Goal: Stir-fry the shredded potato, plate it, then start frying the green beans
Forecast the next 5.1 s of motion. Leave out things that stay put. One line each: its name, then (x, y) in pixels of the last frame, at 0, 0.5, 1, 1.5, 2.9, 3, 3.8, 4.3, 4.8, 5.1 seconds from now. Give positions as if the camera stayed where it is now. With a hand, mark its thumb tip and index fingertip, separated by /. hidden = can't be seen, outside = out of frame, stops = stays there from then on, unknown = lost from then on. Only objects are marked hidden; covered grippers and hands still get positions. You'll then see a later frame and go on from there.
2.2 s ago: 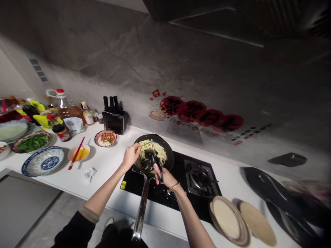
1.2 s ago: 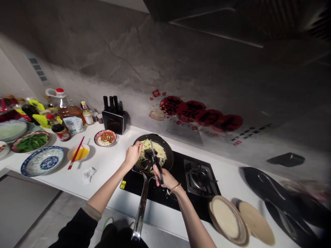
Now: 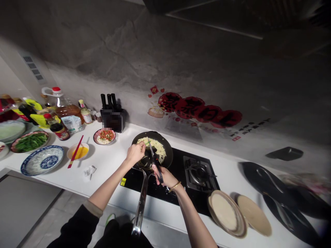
black-handled kitchen scissors: (155, 161) (154, 162) (154, 162) (155, 161) (153, 161) (153, 161) (154, 161) (146, 163) (94, 174) (93, 167)
left hand: (144, 146)/(144, 147) (142, 147)/(144, 147) (144, 146)/(145, 148) (141, 145)/(142, 147) (143, 144)/(142, 146) (143, 144)/(143, 146) (143, 144)/(144, 148) (134, 153)/(140, 159) (98, 175)/(96, 175) (99, 173)/(92, 172)
right hand: (152, 164)/(155, 176) (151, 166)/(155, 177) (150, 166)/(154, 177) (153, 164)/(157, 175) (149, 165)/(153, 176) (150, 166)/(153, 177) (151, 165)/(155, 176) (139, 173)/(141, 180) unknown

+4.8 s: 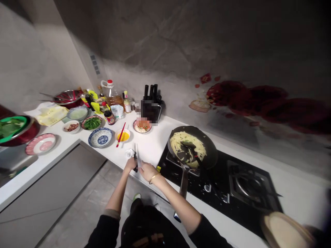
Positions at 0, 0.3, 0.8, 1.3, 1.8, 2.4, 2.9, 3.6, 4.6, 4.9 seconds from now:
long black spatula: (199, 163) (203, 168) (212, 155) (202, 148) (211, 152) (211, 147) (232, 167) (229, 169) (204, 147) (216, 156)
shredded potato: (188, 145) (188, 145) (184, 149) (184, 150) (186, 149) (191, 153) (189, 155) (188, 151) (184, 148) (189, 149)
left hand: (139, 159)/(136, 158) (139, 157)/(133, 155) (188, 193)/(189, 203) (192, 193)/(188, 198) (192, 191)/(185, 197) stops

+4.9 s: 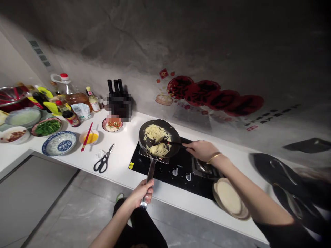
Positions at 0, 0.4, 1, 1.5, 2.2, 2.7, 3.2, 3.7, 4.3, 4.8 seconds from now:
long black spatula: (173, 143) (174, 139) (175, 153) hidden hidden (93, 134) (157, 146) (167, 140) (170, 145) (171, 134)
blue and white patterned bowl: (59, 143) (59, 143) (59, 143) (59, 143) (10, 154) outside (94, 132) (109, 151) (112, 149) (117, 147)
left hand: (155, 179)/(151, 184) (155, 178)/(152, 184) (156, 178)/(153, 183) (79, 165)/(81, 165) (14, 164)/(17, 164) (3, 155)/(11, 148) (90, 142)/(85, 131) (100, 164)/(94, 152) (104, 160)/(96, 150) (111, 157)/(102, 150)
right hand: (188, 148)/(183, 144) (183, 143)/(181, 144) (185, 165)/(183, 159) (139, 160)/(144, 164) unknown

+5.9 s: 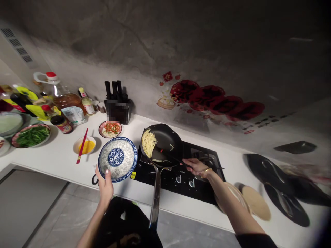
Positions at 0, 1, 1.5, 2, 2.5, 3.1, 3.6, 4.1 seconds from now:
long black spatula: (170, 156) (197, 164) (187, 165) (185, 169) (176, 153) (181, 152) (184, 148) (174, 160)
blue and white patterned bowl: (117, 159) (149, 143) (147, 145) (141, 145) (124, 153) (119, 161) (119, 162) (116, 163)
shredded potato: (149, 143) (163, 135) (147, 146) (144, 148) (126, 154) (120, 162) (121, 163) (118, 165)
left hand: (106, 169)/(98, 163) (141, 146)/(133, 141) (134, 148)/(130, 143) (126, 151)/(124, 145) (109, 160)/(109, 154) (103, 168)/(102, 162) (103, 169)/(103, 162) (99, 171)/(98, 165)
right hand: (181, 160)/(181, 166) (218, 180)/(222, 192) (212, 197)/(205, 184) (208, 198)/(203, 189) (186, 161)/(186, 156) (190, 156)/(188, 151) (198, 148)/(197, 150) (189, 161)/(192, 165)

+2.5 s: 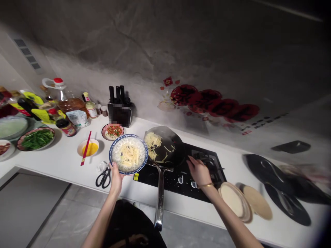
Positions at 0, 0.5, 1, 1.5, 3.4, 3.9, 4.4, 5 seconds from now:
long black spatula: (178, 152) (184, 151) (187, 148) (178, 160) hidden hidden (185, 158) (182, 155)
blue and white patterned bowl: (129, 154) (123, 161) (123, 163) (120, 164) (152, 155) (148, 155) (132, 160) (124, 166)
shredded potato: (129, 156) (124, 163) (125, 164) (122, 166) (151, 155) (148, 155) (132, 160) (124, 166)
left hand: (115, 160)/(114, 155) (109, 168)/(107, 163) (109, 169)/(108, 163) (105, 171)/(103, 166) (138, 158)/(135, 152) (130, 160)/(130, 154) (116, 166)/(116, 161) (113, 173)/(109, 167)
right hand: (188, 161)/(188, 156) (192, 155)/(190, 151) (199, 148)/(199, 150) (192, 160)/(195, 164) unknown

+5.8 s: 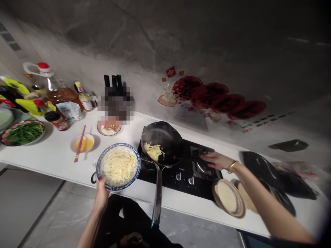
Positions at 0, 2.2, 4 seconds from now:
long black spatula: (183, 158) (188, 154) (173, 148)
blue and white patterned bowl: (118, 167) (129, 154) (121, 157)
shredded potato: (119, 166) (129, 154) (121, 158)
left hand: (107, 173)/(102, 166) (111, 160)/(115, 154) (106, 163)/(103, 158)
right hand: (203, 152)/(209, 161) (203, 169)/(200, 161) (186, 151)/(185, 154)

